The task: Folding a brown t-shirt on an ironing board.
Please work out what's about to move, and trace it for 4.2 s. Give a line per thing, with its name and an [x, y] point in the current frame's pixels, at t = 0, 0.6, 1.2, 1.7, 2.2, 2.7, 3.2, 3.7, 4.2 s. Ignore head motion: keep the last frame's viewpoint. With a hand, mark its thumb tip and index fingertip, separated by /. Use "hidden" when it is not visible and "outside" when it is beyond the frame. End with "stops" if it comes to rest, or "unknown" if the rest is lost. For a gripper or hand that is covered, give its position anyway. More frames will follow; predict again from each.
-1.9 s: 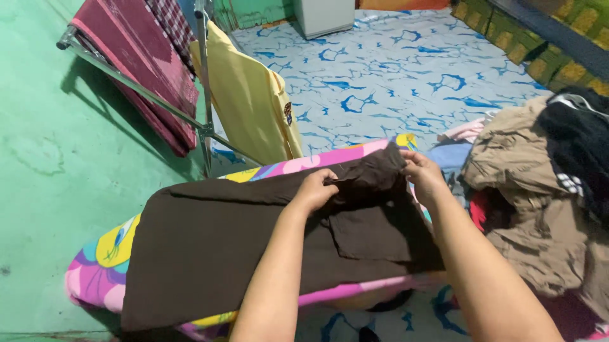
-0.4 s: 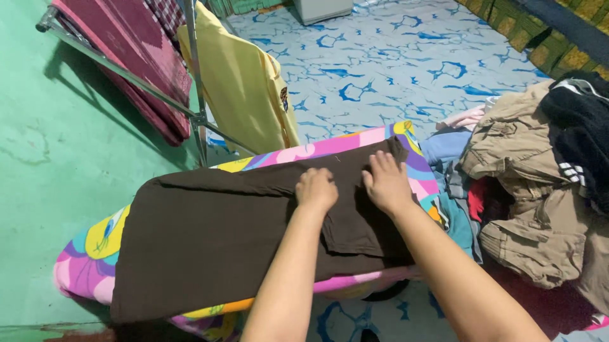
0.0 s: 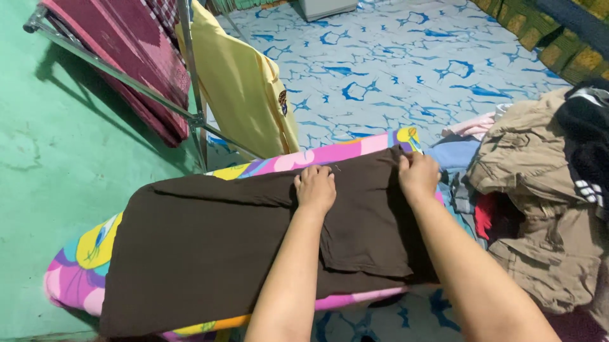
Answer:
brown t-shirt: [262, 242] [265, 244] [288, 242] [280, 251] [269, 245] [274, 244] [257, 253] [252, 255] [260, 264]
left hand: [333, 178]/[327, 172] [325, 177]/[315, 161] [245, 204]/[248, 199] [205, 218]/[205, 202] [141, 206]/[126, 196] [155, 215]/[149, 207] [128, 204]/[131, 220] [137, 235]/[128, 230] [150, 249]/[151, 248]
right hand: [399, 158]/[405, 156] [371, 158]/[382, 146] [260, 220]/[259, 199] [229, 214]/[231, 203] [170, 215]/[175, 197] [147, 213]/[153, 204] [134, 264]/[116, 240] [210, 241]/[215, 224] [242, 237]/[240, 230]

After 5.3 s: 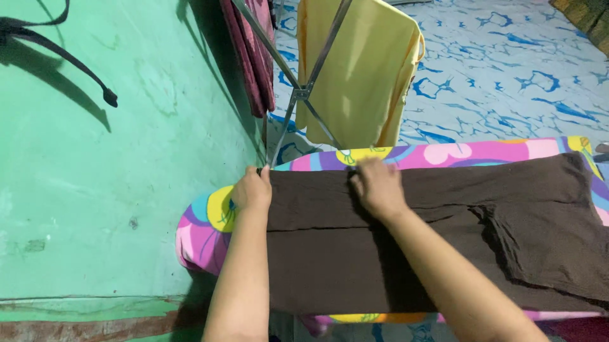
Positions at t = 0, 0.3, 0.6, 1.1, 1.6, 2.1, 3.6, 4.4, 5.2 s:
brown t-shirt: [428, 233] [427, 242] [412, 243] [397, 228] [403, 233] [394, 230] [410, 235] [424, 240] [445, 239]
left hand: [265, 167]/[254, 173] [273, 171]/[256, 167] [424, 198]/[420, 185] [479, 227]/[490, 219] [487, 216]/[482, 211] [475, 181]/[465, 179] [349, 170]/[343, 165] [445, 221]/[443, 217] [425, 220]/[422, 211]
right hand: [355, 180]/[360, 163] [366, 187]/[366, 164] [482, 188]/[489, 179] [553, 211]/[568, 213] [557, 212]/[562, 209] [541, 163]/[549, 168] [406, 192]/[401, 170] [452, 208]/[442, 184] [442, 224]/[433, 184]

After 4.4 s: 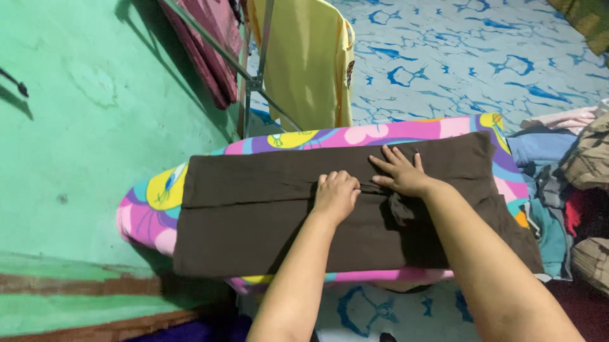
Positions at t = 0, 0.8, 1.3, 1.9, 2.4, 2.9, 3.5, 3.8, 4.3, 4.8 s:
brown t-shirt: [347, 211] [361, 209] [367, 211] [362, 205] [362, 208] [353, 206] [355, 206] [348, 203] [344, 206] [342, 206]
left hand: [359, 192]/[357, 188] [340, 192]/[337, 183] [337, 181]/[341, 190] [319, 189]/[317, 192] [304, 189]/[300, 196] [289, 198]/[279, 189] [297, 201]/[263, 189] [252, 150]/[252, 147] [265, 144]/[257, 145] [230, 166]/[212, 152]
right hand: [377, 181]/[372, 159] [359, 196]/[356, 158] [351, 191]/[342, 165] [345, 197]/[336, 163] [329, 209]/[313, 176] [311, 202]/[299, 174] [289, 196]/[284, 164] [284, 187]/[289, 152] [282, 188]/[298, 149] [261, 188]/[263, 158]

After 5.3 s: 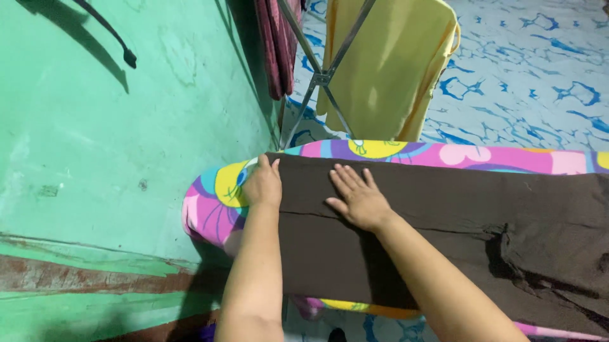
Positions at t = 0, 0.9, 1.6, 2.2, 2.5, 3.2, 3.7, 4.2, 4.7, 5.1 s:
brown t-shirt: [438, 239] [429, 237] [423, 239] [406, 232] [410, 238] [409, 237] [423, 239] [423, 237] [413, 232] [416, 233]
left hand: [277, 161]/[263, 163] [316, 180]/[304, 155] [410, 189]/[407, 166] [494, 200]/[488, 174] [507, 205]/[494, 175] [478, 210]/[458, 195] [511, 245]/[482, 248] [506, 254]/[476, 221] [535, 261]/[523, 229] [497, 233]/[505, 222]
right hand: [329, 205]/[333, 174] [350, 190]/[358, 163] [458, 189]/[475, 168] [576, 183]/[604, 187] [585, 186]/[598, 189] [548, 218]/[558, 195] [585, 271]/[600, 280] [593, 281]/[604, 281] [544, 256]/[562, 235] [543, 248]/[555, 224]

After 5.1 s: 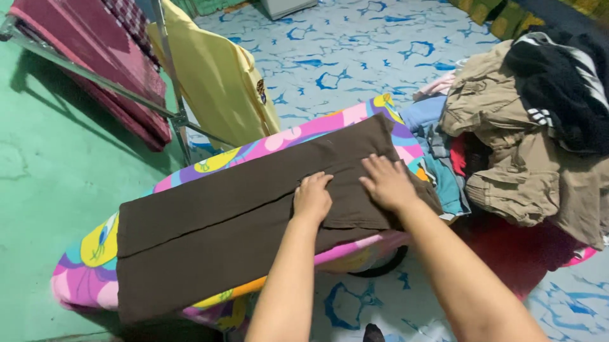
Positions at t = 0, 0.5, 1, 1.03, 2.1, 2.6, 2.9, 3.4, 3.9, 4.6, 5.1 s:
left hand: [322, 187]/[327, 175] [326, 211]/[338, 194] [316, 163]/[313, 172] [316, 163]/[313, 174] [313, 170]/[310, 185] [318, 178]/[306, 170] [338, 192]/[325, 173] [299, 198]/[297, 193] [289, 181]/[269, 170] [358, 184]/[343, 163] [379, 186]/[364, 164]
right hand: [363, 182]/[366, 159] [399, 184]/[380, 182] [391, 184]/[380, 175] [386, 181]/[379, 175] [376, 144]/[386, 152] [361, 159]/[363, 144] [353, 169]/[359, 146] [340, 177]/[345, 152] [360, 158]/[367, 136] [379, 169]/[387, 147] [392, 173]/[399, 164]

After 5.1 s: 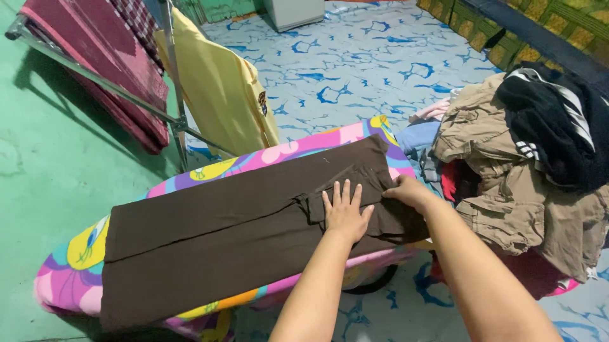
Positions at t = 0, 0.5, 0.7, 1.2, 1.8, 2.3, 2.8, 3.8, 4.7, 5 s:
brown t-shirt: [255, 230] [228, 244] [219, 252] [194, 256] [199, 252] [202, 247] [202, 242] [189, 252] [181, 248] [186, 239]
left hand: [372, 207]/[358, 184] [273, 187]/[294, 172] [232, 200]/[258, 184] [155, 232]/[195, 211] [180, 246]/[175, 224] [138, 248]/[133, 246] [120, 284]/[123, 300] [137, 234]/[129, 236] [166, 235]/[161, 236] [216, 253]/[206, 250]
right hand: [385, 195]/[393, 185] [284, 188]/[278, 178] [271, 193]/[269, 187] [232, 224]/[235, 199] [188, 212]/[185, 204] [151, 200]/[164, 190] [141, 192]/[155, 189] [198, 229]/[189, 208] [203, 228]/[194, 206] [233, 204]/[224, 185]

